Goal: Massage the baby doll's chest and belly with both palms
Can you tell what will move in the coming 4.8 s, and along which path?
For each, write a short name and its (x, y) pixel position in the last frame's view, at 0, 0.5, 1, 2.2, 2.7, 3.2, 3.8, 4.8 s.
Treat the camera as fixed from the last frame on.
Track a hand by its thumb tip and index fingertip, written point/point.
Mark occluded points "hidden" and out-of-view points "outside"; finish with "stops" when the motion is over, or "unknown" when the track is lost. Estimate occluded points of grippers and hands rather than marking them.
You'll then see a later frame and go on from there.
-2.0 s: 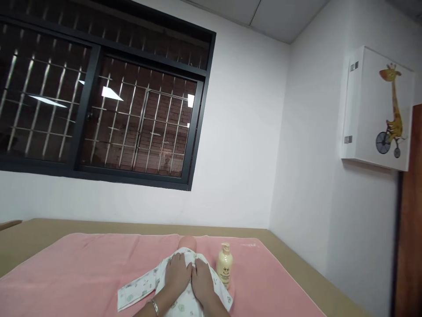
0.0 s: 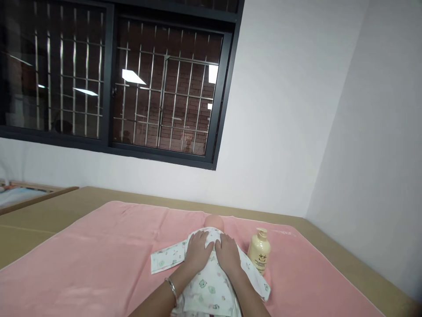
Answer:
baby doll in white patterned pajamas: (210, 269) (211, 267) (212, 272) (211, 269) (213, 272) (210, 272) (211, 278) (210, 276)
left hand: (211, 240)/(209, 232) (211, 241)/(210, 232) (210, 240)/(209, 241) (212, 241)/(213, 234) (211, 240)/(213, 241) (211, 241)/(211, 234) (209, 241)/(213, 238) (209, 242)/(213, 234)
right hand: (220, 239)/(219, 236) (220, 238)/(218, 237) (219, 240)/(219, 245) (220, 238)/(218, 237) (221, 240)/(222, 246) (219, 240)/(221, 240) (218, 242)/(217, 239) (218, 242)/(217, 233)

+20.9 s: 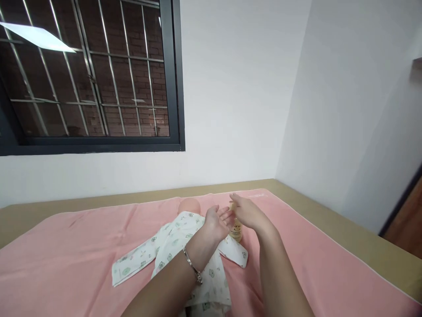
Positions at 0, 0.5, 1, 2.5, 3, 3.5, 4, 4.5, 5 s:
left hand: (221, 206)/(229, 206) (194, 215)/(212, 217) (160, 222)/(199, 223) (172, 236)/(200, 223) (195, 251)/(217, 237) unknown
right hand: (239, 207)/(232, 196) (201, 219)/(202, 208) outside/(111, 274) (164, 259)/(164, 217) (186, 244)/(176, 205) (165, 240)/(165, 207) (182, 232)/(190, 217) (181, 232)/(182, 219) (187, 228)/(191, 219)

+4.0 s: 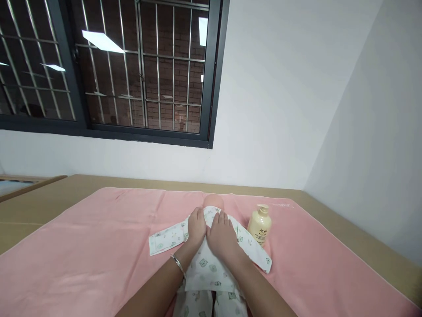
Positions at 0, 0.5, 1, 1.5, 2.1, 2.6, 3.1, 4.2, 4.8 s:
baby doll in white patterned pajamas: (211, 253) (212, 253) (212, 252) (214, 252) (213, 253) (213, 253) (212, 255) (213, 263) (213, 263)
left hand: (201, 208)/(207, 211) (201, 208)/(207, 211) (204, 216)/(208, 210) (208, 216)/(208, 214) (207, 216)/(208, 215) (208, 217)/(208, 213) (207, 217)/(208, 214) outside outside
right hand: (209, 224)/(215, 212) (208, 224)/(208, 212) (213, 222)/(216, 215) (217, 216)/(222, 221) (217, 217)/(220, 220) (217, 216)/(219, 218) (217, 217)/(220, 218) (186, 314)/(190, 299) (181, 302)/(179, 301)

